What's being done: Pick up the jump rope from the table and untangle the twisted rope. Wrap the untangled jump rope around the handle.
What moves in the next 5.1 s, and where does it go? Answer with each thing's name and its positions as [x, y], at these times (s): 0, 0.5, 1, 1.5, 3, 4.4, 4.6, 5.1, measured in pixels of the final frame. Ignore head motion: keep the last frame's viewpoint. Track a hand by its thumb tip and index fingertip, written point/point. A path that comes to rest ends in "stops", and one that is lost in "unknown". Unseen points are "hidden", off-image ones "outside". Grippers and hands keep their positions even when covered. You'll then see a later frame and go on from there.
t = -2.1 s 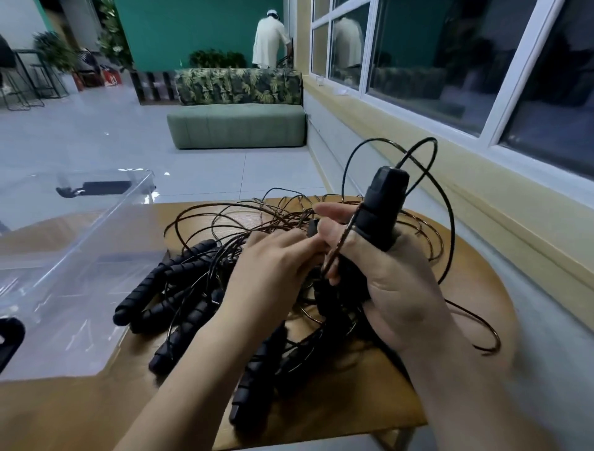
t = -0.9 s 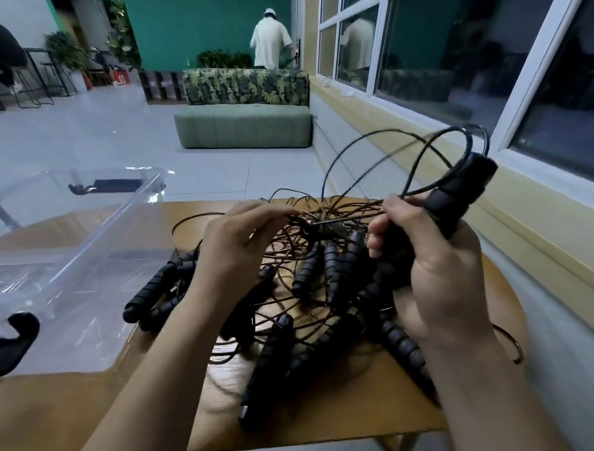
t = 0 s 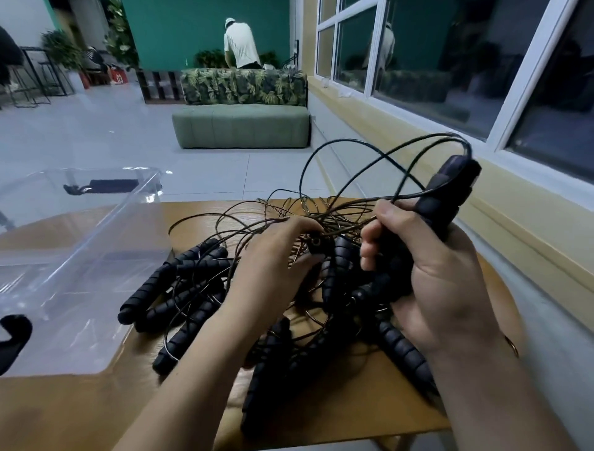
black jump rope with foam handles: [425, 221] [424, 236] [340, 270] [325, 259] [335, 226] [389, 217] [457, 180] [367, 312]
left hand: [318, 258]/[317, 230] [273, 186]/[269, 184] [303, 224]/[321, 243] [295, 236]/[310, 241] [312, 259]/[329, 266] [339, 245]/[336, 274] [339, 254]/[326, 279] [336, 254]/[328, 260]
right hand: [380, 210]/[377, 219] [394, 212]/[377, 220] [361, 251]/[353, 251] [321, 291]/[340, 245] [315, 298]/[322, 241] [377, 283]/[388, 222] [419, 222]/[473, 179] [411, 357]/[366, 300]

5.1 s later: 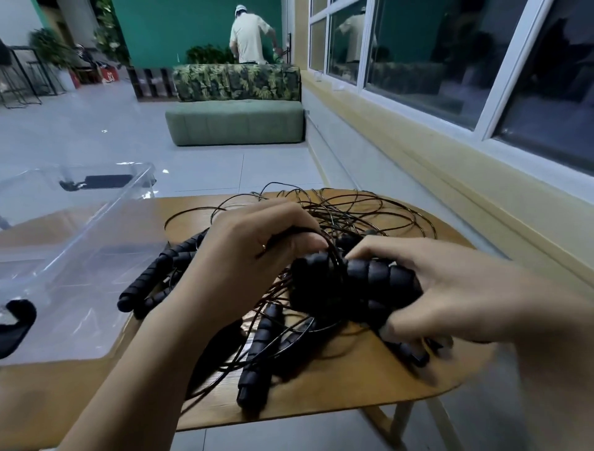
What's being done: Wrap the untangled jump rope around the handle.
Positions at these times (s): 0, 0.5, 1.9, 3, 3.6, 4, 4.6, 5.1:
black jump rope with foam handles: [348, 286] [369, 191] [348, 190] [337, 303] [363, 176] [462, 132] [431, 153] [383, 169]
left hand: [318, 234]/[312, 241] [320, 241]/[316, 262] [330, 224]/[319, 260] [310, 228]/[299, 248] [344, 243]/[336, 259] [310, 264]/[303, 267] [287, 241]/[295, 227] [388, 296]/[383, 257]
right hand: [389, 327]/[347, 276] [366, 274]/[358, 207] [336, 261]/[369, 200] [374, 360]/[352, 291] [341, 220]/[377, 182] [431, 173]/[465, 149] [408, 191]/[441, 165] [376, 217]/[398, 177]

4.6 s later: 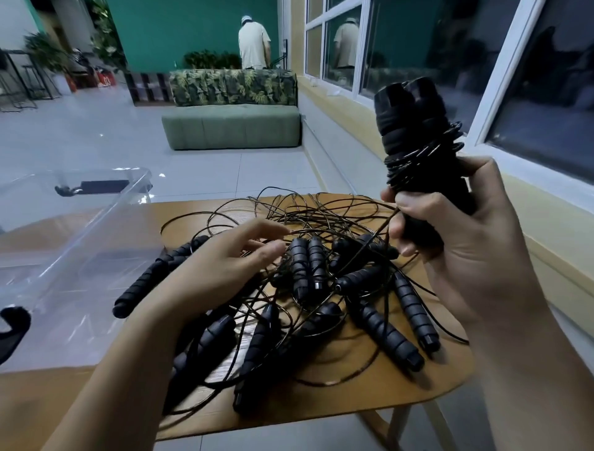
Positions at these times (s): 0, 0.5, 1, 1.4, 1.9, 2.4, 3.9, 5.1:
black jump rope with foam handles: [423, 160] [377, 176] [408, 193] [339, 328] [365, 190] [373, 195] [411, 197] [355, 216]
black jump rope with foam handles: [300, 268] [300, 268] [300, 268] [300, 268] [300, 268] [300, 268] [300, 268] [307, 324]
left hand: [283, 246]/[291, 232] [383, 300]/[378, 262] [281, 261]/[275, 270] [291, 237]/[285, 246] [344, 256]/[335, 280] [348, 293]/[334, 284] [248, 235]/[248, 261] [339, 298]/[331, 296]
right hand: [402, 197]/[433, 171] [370, 223]/[391, 183] [401, 229]/[431, 193] [382, 366]/[351, 303] [347, 236]/[377, 193] [360, 237]/[346, 219] [381, 224]/[393, 215] [328, 248]/[357, 235]

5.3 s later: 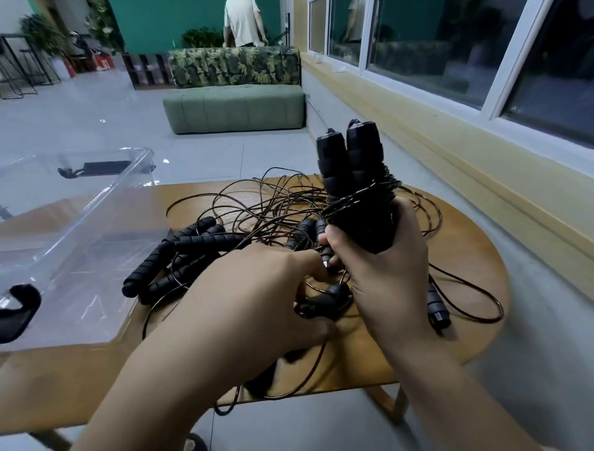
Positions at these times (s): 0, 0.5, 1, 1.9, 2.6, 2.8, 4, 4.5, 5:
black jump rope with foam handles: [359, 191] [364, 188] [398, 186] [449, 193] [450, 144] [443, 128] [307, 210] [268, 302] [225, 226]
black jump rope with foam handles: [320, 304] [302, 261] [249, 198] [289, 241] [294, 204] [305, 215] stops
left hand: [346, 323]/[328, 265] [310, 277]/[309, 249] [265, 223]/[240, 182] [299, 265]/[300, 234] [272, 231]/[265, 189] [270, 228]/[256, 167] [268, 245]/[250, 265] [245, 235]/[235, 244] [216, 229]/[226, 227]
right hand: [332, 226]/[359, 211] [336, 227]/[363, 210] [364, 215]/[372, 201] [410, 200]/[417, 195] [401, 160]/[410, 151] [394, 144]/[406, 134] [309, 247]/[317, 229] [298, 342]/[281, 311] [233, 285]/[233, 261]

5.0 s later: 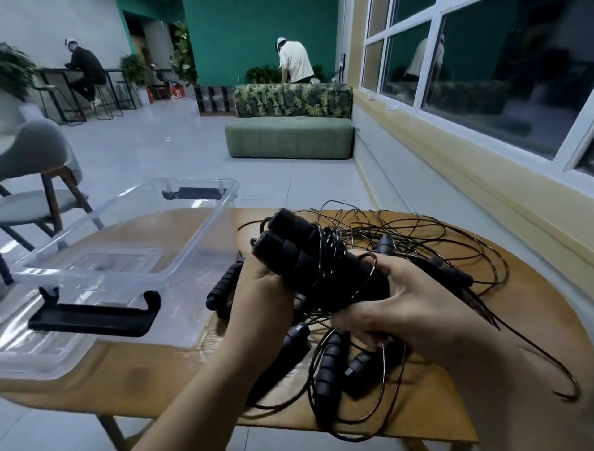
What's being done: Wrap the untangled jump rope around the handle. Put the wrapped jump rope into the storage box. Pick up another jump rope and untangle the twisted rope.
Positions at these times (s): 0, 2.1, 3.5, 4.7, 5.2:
black jump rope with foam handles: [323, 265] [197, 248] [210, 253] stops
black jump rope with foam handles: [390, 263] [390, 263] [390, 263] [507, 258] [434, 307]
left hand: [308, 265]/[326, 267] [190, 247]/[201, 242] [328, 255]/[326, 245] [389, 277]/[388, 285] [391, 282]/[385, 296]
right hand: [334, 320]/[336, 299] [196, 224]/[198, 209] [404, 269]/[398, 260] [484, 242]/[490, 250] [396, 278]/[395, 282]

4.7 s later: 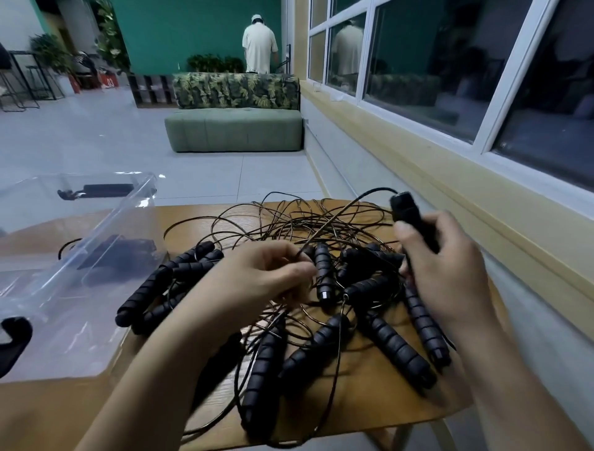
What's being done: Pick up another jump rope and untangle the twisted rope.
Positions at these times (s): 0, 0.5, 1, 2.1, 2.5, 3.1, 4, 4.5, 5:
black jump rope with foam handles: [418, 237] [355, 295] [443, 254] [354, 293] [351, 304] [327, 343] [317, 271] [297, 291] [206, 221]
left hand: [311, 268]/[311, 276] [317, 273]/[312, 288] [296, 278]/[298, 280] [310, 274]/[322, 269] [300, 262]/[297, 249] [269, 242]/[278, 242] [315, 254]/[273, 225] [320, 281]/[315, 259] [205, 184]/[201, 189]
right hand: [402, 222]/[409, 230] [319, 268]/[322, 272] [411, 221]/[421, 228] [320, 292]/[311, 286] [312, 287]/[309, 284] [296, 296]/[289, 321] [329, 244]/[293, 247] [330, 251]/[310, 262] [336, 348]/[344, 337]

